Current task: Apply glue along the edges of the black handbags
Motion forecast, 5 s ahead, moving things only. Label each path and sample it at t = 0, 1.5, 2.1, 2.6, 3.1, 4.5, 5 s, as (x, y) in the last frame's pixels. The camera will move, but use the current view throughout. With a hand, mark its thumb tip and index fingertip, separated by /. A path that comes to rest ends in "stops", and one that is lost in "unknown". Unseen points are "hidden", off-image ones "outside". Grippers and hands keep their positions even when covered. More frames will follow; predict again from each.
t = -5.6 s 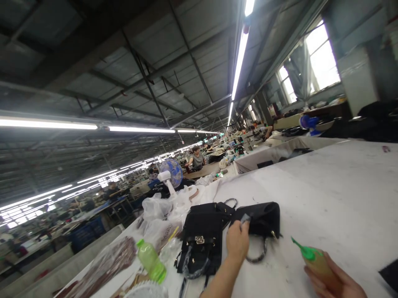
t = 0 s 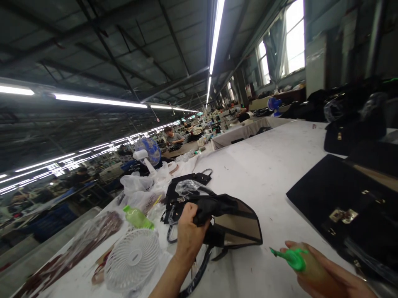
black handbag: (221, 223) (206, 242) (228, 283) (225, 286) (226, 289) stops
glue bottle with green nozzle: (309, 269) (326, 280) (319, 270) (294, 242) (289, 238) (295, 256) (293, 247)
left hand: (206, 214)/(205, 214) (219, 205)/(215, 210) (246, 232)/(243, 233) (246, 230)/(245, 230) stops
right hand: (306, 258)/(296, 245) (325, 262)/(308, 251) (320, 258)/(322, 253) (290, 239)/(292, 235) (288, 241)/(285, 234) (292, 254)/(287, 247) (294, 248)/(291, 241)

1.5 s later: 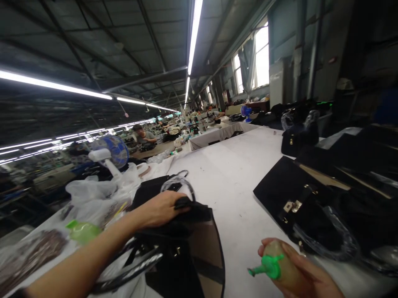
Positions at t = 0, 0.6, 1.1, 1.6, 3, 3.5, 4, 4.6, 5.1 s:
black handbag: (174, 252) (199, 291) (196, 295) (197, 297) outside outside outside stops
glue bottle with green nozzle: (281, 267) (277, 257) (258, 236) (255, 233) (259, 249) (258, 241) (260, 246) (261, 254) (260, 246)
left hand: (190, 209)/(186, 215) (218, 233)/(216, 234) (219, 231)/(218, 231) stops
right hand: (281, 251)/(269, 242) (277, 247)/(279, 242) (256, 234)/(257, 229) (254, 236)/(252, 229) (257, 248)/(253, 241) (258, 242)/(256, 236) (257, 244)/(254, 238) (259, 250)/(256, 244) (262, 252)/(258, 244)

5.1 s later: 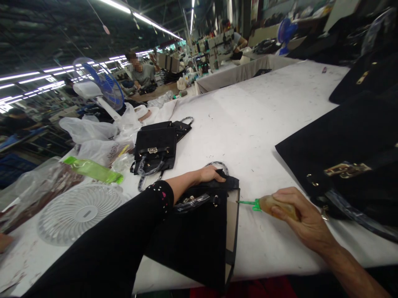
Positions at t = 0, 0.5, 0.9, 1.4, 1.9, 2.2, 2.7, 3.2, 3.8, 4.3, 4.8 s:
black handbag: (198, 231) (197, 232) (196, 231) (197, 232) (197, 231) (196, 232) (197, 230) (196, 230) (202, 216) (204, 229) (201, 217)
glue bottle with green nozzle: (275, 206) (273, 218) (276, 217) (275, 233) (277, 253) (277, 257) (277, 256) (277, 266) (280, 239) (283, 218) (281, 223)
left hand: (226, 182)/(224, 181) (226, 182)/(224, 182) (226, 182)/(224, 182) (226, 182)/(224, 182) (226, 182)/(224, 181) (226, 182)/(224, 181) (227, 182)/(224, 181) (226, 182)/(224, 181) (213, 172)/(202, 175) (215, 210)/(207, 218) (218, 197)/(212, 202)
right hand: (275, 212)/(273, 205) (274, 219)/(271, 212) (275, 223)/(272, 215) (276, 233)/(271, 225) (276, 251)/(270, 244) (278, 255)/(269, 245) (277, 258)/(271, 253) (277, 260)/(273, 258) (277, 240)/(273, 232) (278, 219)/(277, 211) (275, 217)/(274, 214)

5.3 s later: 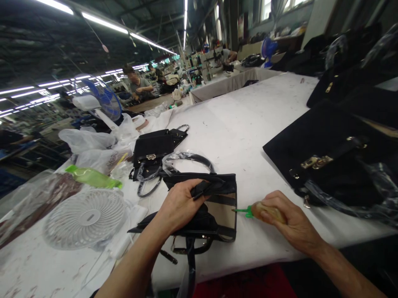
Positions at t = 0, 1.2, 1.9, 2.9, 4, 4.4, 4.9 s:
black handbag: (198, 211) (198, 214) (198, 217) (197, 220) (197, 233) (197, 234) (197, 237)
glue bottle with green nozzle: (266, 213) (268, 217) (271, 233) (268, 234) (276, 240) stops
left hand: (211, 192)/(210, 197) (209, 195)/(211, 196) (207, 200)/(211, 197) (206, 204)/(211, 198) (191, 240)/(199, 234) (188, 246)/(195, 244) (189, 247)/(195, 252)
right hand: (264, 214)/(261, 210) (265, 217)/(263, 212) (268, 231)/(263, 224) (271, 238)/(262, 229) (274, 238)/(272, 235) (271, 240)/(268, 236) (272, 237)/(272, 239)

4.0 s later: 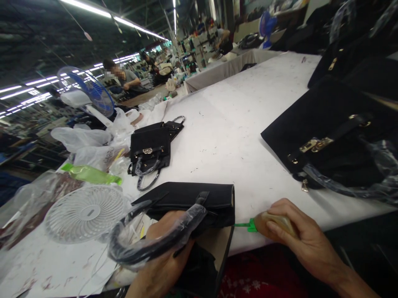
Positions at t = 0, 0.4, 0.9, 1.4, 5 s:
black handbag: (194, 222) (194, 223) (193, 225) (192, 226) (192, 229)
glue bottle with green nozzle: (272, 224) (270, 226) (271, 225) (271, 220) (280, 262)
left hand: (188, 229)/(196, 222) (185, 235)/(192, 232) (186, 236)/(192, 240) (185, 237)/(192, 239) (182, 242)/(187, 238)
right hand: (271, 222)/(269, 220) (267, 224)/(264, 221) (269, 221)/(268, 223) (269, 218)/(268, 215) (281, 257)/(275, 248)

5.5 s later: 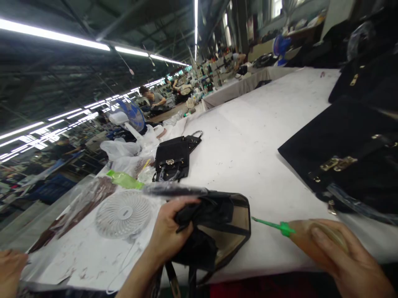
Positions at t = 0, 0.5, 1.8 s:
black handbag: (208, 230) (206, 193) (222, 211)
glue bottle with green nozzle: (314, 239) (335, 186) (237, 185)
left hand: (189, 215)/(200, 204) (208, 187)/(204, 194) (197, 215)/(210, 207)
right hand: (315, 232)/(310, 224) (349, 172)/(318, 167) (234, 169)/(231, 178)

